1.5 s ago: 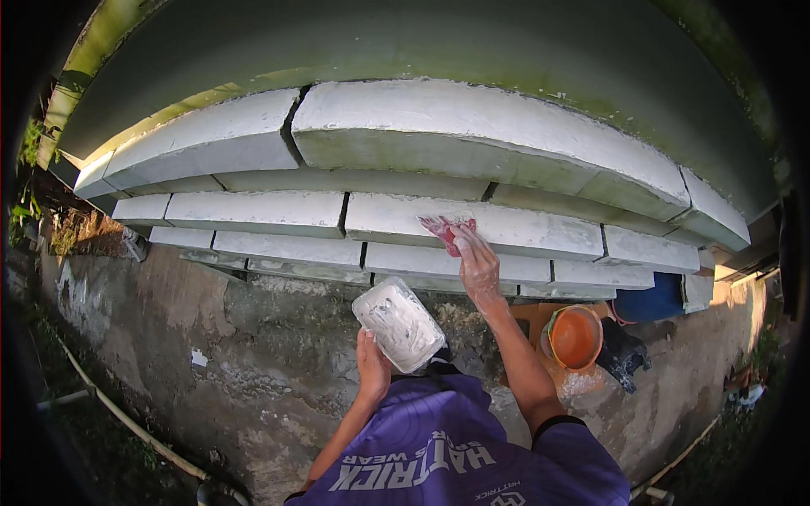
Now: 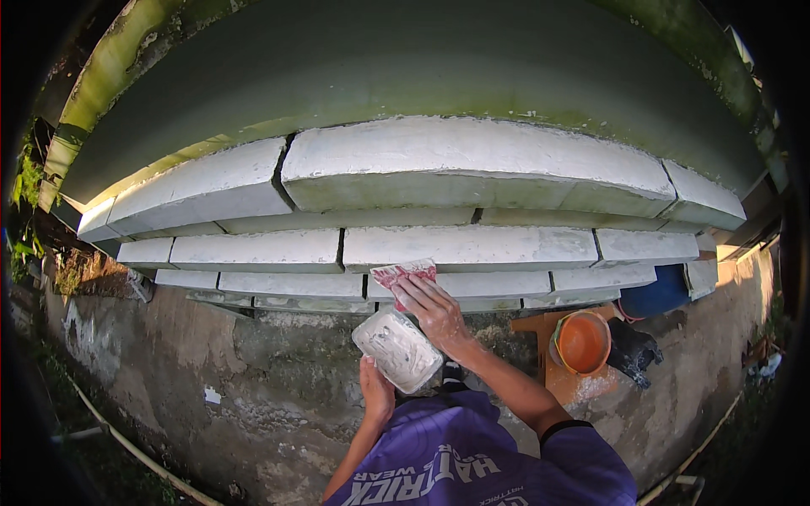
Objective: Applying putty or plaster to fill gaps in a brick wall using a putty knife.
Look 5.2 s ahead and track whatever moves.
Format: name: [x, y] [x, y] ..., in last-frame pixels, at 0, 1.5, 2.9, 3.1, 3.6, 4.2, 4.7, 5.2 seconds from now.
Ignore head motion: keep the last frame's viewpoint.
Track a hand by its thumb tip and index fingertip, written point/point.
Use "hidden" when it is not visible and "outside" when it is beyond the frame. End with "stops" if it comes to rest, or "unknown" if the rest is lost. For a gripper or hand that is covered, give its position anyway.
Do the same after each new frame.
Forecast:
clear plastic tub of white putty: [397, 349] [396, 347] [430, 327] [442, 321] [448, 326] [450, 345] [459, 348] [475, 340]
red plastic putty scraper: [404, 276] [455, 245] [509, 294] [487, 314] [480, 329] [491, 343] [503, 354] [519, 341]
left hand: [369, 359]/[373, 346] [367, 357]/[372, 345] [399, 335]/[406, 322] [418, 330]/[419, 317] [428, 338]/[427, 323] [425, 356]/[429, 340] [433, 355]/[436, 339] [451, 348]/[451, 333]
right hand: [417, 305]/[401, 282] [451, 279]/[441, 256] [519, 309]/[518, 301] [503, 317]/[504, 315] [491, 332]/[494, 328] [504, 347]/[506, 340] [511, 362]/[518, 365] [531, 351]/[538, 352]

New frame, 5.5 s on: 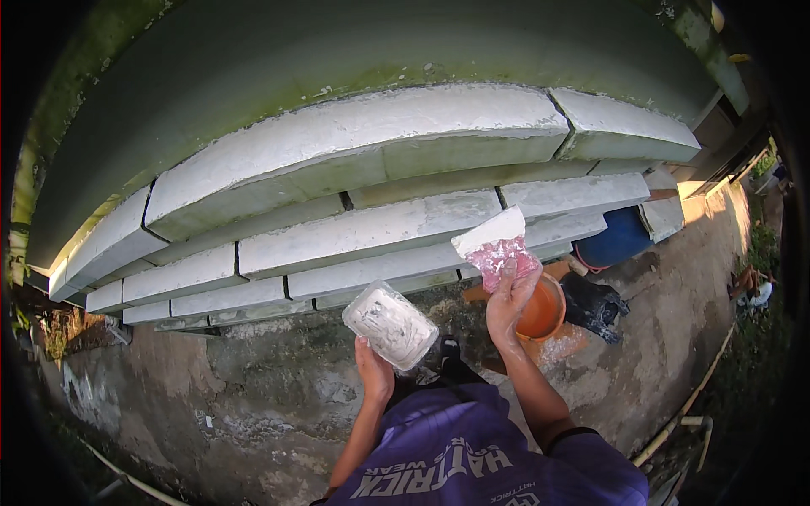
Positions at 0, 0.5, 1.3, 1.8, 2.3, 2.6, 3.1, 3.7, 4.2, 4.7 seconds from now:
clear plastic tub of white putty: [391, 325] [391, 304] [415, 315] [421, 321] [423, 322] [422, 321] [420, 319] [414, 321] stops
red plastic putty scraper: [495, 247] [438, 285] [425, 317] [427, 321] [426, 325] [425, 323] [421, 321] [438, 299] [463, 212] [457, 211]
left hand: [361, 338]/[367, 324] [366, 323]/[365, 305] [390, 326]/[392, 309] [393, 328]/[398, 313] [394, 329]/[400, 314] [395, 326]/[401, 311] [391, 322]/[398, 309] [384, 326]/[391, 313] [376, 329]/[383, 315] [379, 331]/[385, 318]
right hand: [508, 263]/[514, 256] [454, 286]/[456, 275] [435, 312]/[437, 284] [436, 313]/[438, 284] [438, 314]/[432, 285] [432, 314]/[429, 287] [429, 309]/[427, 280] [449, 287]/[450, 261] [486, 231]/[475, 214] [458, 238]/[447, 220]

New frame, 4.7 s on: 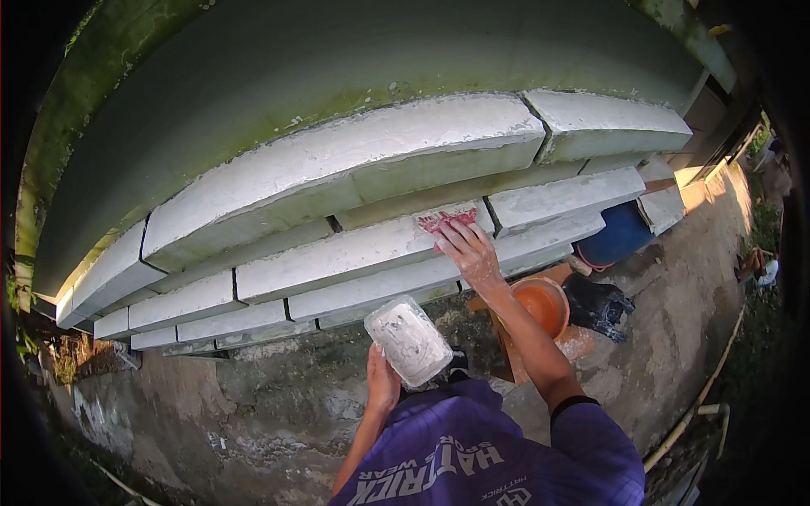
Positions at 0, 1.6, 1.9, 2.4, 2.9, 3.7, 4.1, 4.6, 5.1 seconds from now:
red plastic putty scraper: [447, 224] [445, 217] [445, 212] [445, 233] [446, 217] [441, 253] [442, 238] [448, 240] [441, 241]
right hand: [450, 250]/[438, 234] [449, 235]/[441, 222] [447, 219]/[435, 209] [451, 254]/[440, 242] [449, 238]/[441, 226] [446, 278]/[432, 260] [441, 266]/[431, 248] [449, 260]/[439, 246] [444, 268]/[430, 252]

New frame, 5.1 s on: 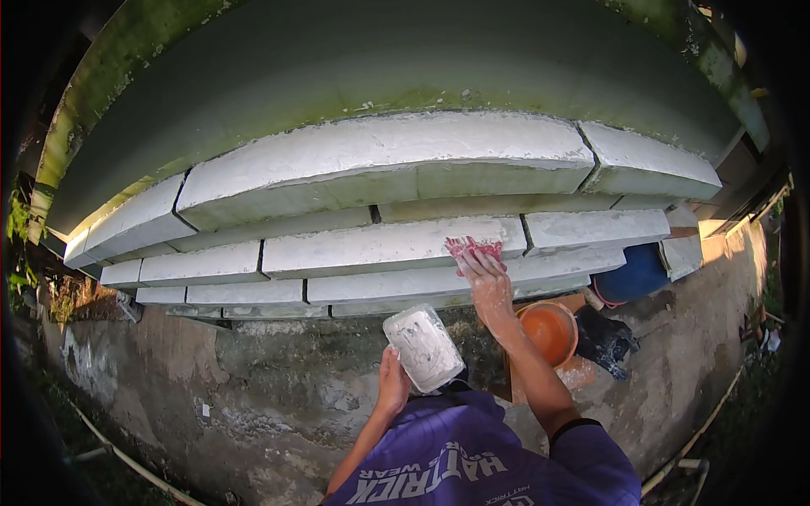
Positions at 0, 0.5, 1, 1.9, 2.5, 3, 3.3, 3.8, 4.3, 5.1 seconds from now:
clear plastic tub of white putty: [424, 348] [427, 348] [425, 348] [423, 344] [422, 345] [422, 345] [421, 345] [420, 342] [418, 341] [410, 334]
red plastic putty scraper: [473, 249] [472, 244] [493, 245] [504, 230] [480, 239] [463, 250] [485, 235] [497, 226] [506, 229] [471, 276]
left hand: [393, 351]/[401, 342] [396, 351]/[404, 342] [395, 352]/[401, 341] [394, 350]/[399, 337] [392, 350]/[399, 337] [391, 350]/[398, 338] [392, 349]/[398, 337] [392, 348]/[398, 335] [390, 345]/[396, 333] [379, 340]/[388, 327]
right hand: [472, 276]/[461, 259] [469, 271]/[458, 250] [500, 272]/[484, 252] [516, 264]/[498, 241] [482, 268]/[468, 248] [459, 277]/[449, 258] [476, 263]/[469, 245] [503, 262]/[489, 239] [511, 262]/[497, 243] [466, 295]/[457, 274]

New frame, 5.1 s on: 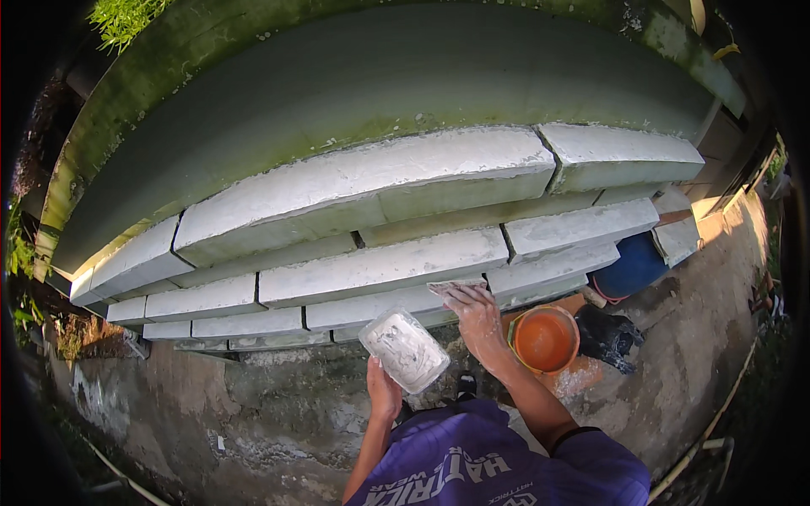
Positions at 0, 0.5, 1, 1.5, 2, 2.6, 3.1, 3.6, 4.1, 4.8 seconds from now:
red plastic putty scraper: [457, 288] [431, 289] [425, 283] [424, 266] [436, 263] [470, 274] [489, 270] [485, 284] [489, 269] [492, 241]
right hand: [453, 308]/[443, 289] [439, 311]/[422, 293] [427, 312]/[411, 293] [420, 298]/[409, 277] [443, 291]/[425, 273] [481, 300]/[464, 285] [502, 294]/[483, 276] [493, 295]/[477, 280] [495, 285]/[477, 266] [500, 269]/[483, 248]

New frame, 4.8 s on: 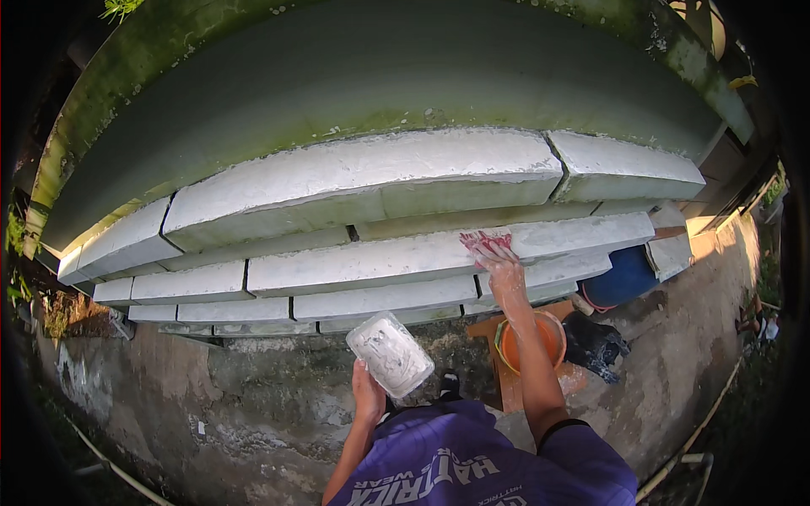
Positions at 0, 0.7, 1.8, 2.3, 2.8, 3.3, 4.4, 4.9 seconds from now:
clear plastic tub of white putty: [389, 355] [387, 355] [385, 359] [392, 365] [394, 358] [397, 349] [428, 342] [428, 344]
red plastic putty scraper: [486, 244] [477, 276] [433, 254] [427, 250] [432, 246] [407, 335] [445, 336] [476, 305]
left hand: [361, 363]/[369, 349] [357, 364]/[368, 350] [358, 369]/[366, 357] [364, 373]/[371, 361] [364, 365]/[372, 353] [366, 355]/[371, 342] [400, 348]/[405, 335] [399, 353]/[404, 340]
right hand: [493, 272]/[477, 250] [490, 300]/[470, 280] [436, 285]/[422, 269] [434, 281]/[416, 263] [435, 278]/[420, 260] [426, 324]/[427, 318] [458, 321]/[454, 317] [493, 297]/[486, 290]

